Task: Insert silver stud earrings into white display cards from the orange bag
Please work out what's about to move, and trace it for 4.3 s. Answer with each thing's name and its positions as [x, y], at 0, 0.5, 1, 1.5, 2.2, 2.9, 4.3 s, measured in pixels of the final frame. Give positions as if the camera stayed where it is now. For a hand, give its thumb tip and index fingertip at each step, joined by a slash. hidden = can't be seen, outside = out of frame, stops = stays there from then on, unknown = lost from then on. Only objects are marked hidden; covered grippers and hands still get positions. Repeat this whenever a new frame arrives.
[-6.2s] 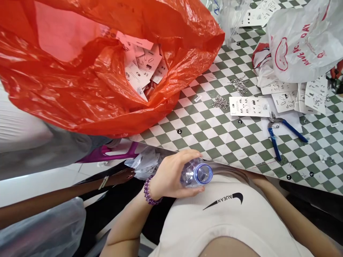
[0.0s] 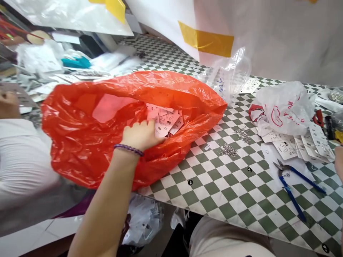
white earring display card: hidden [145, 111] [164, 113] [231, 138] [213, 115] [208, 114] [218, 124]
left hand: [167, 135]/[153, 124] [138, 114]/[134, 113] [135, 93]/[134, 102] [223, 129]/[225, 126] [214, 132]/[214, 129] [210, 132]/[211, 126] [217, 137]/[218, 132]

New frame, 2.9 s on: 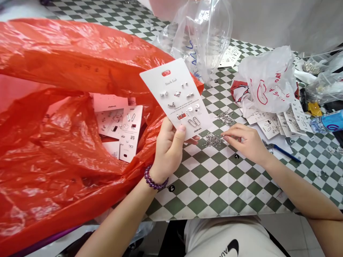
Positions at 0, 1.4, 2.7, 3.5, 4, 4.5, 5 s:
white earring display card: [178, 99] [195, 112] [207, 119] [195, 126] [194, 126] [194, 131] [195, 132]
left hand: [185, 125]/[186, 117] [196, 131]/[197, 122] [208, 141]/[208, 129] [211, 140]/[202, 125] [204, 136]/[198, 127] [203, 143]/[199, 148] [206, 145]/[204, 142]
right hand: [225, 136]/[221, 137] [234, 144]/[234, 147] [218, 136]/[226, 130] [225, 119]/[221, 120] [216, 123]/[216, 126] [207, 145]/[206, 146] [207, 148]/[204, 147]

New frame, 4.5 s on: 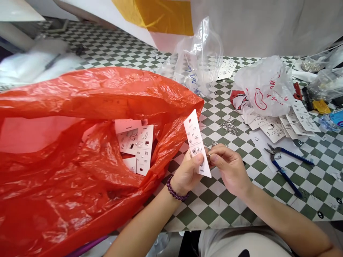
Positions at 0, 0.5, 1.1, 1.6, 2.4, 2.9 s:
white earring display card: [197, 143] [198, 143] [202, 145] [200, 148] [202, 145] [182, 127]
left hand: [205, 154]/[203, 158] [208, 155]/[208, 151] [210, 154]/[209, 151] [211, 160]/[205, 152] [213, 158]/[210, 149] [196, 145]/[188, 131]
right hand: [210, 155]/[208, 155] [210, 157]/[207, 157] [211, 156]/[208, 156] [210, 163]/[207, 164] [209, 160]/[208, 161] [230, 146]/[226, 144]

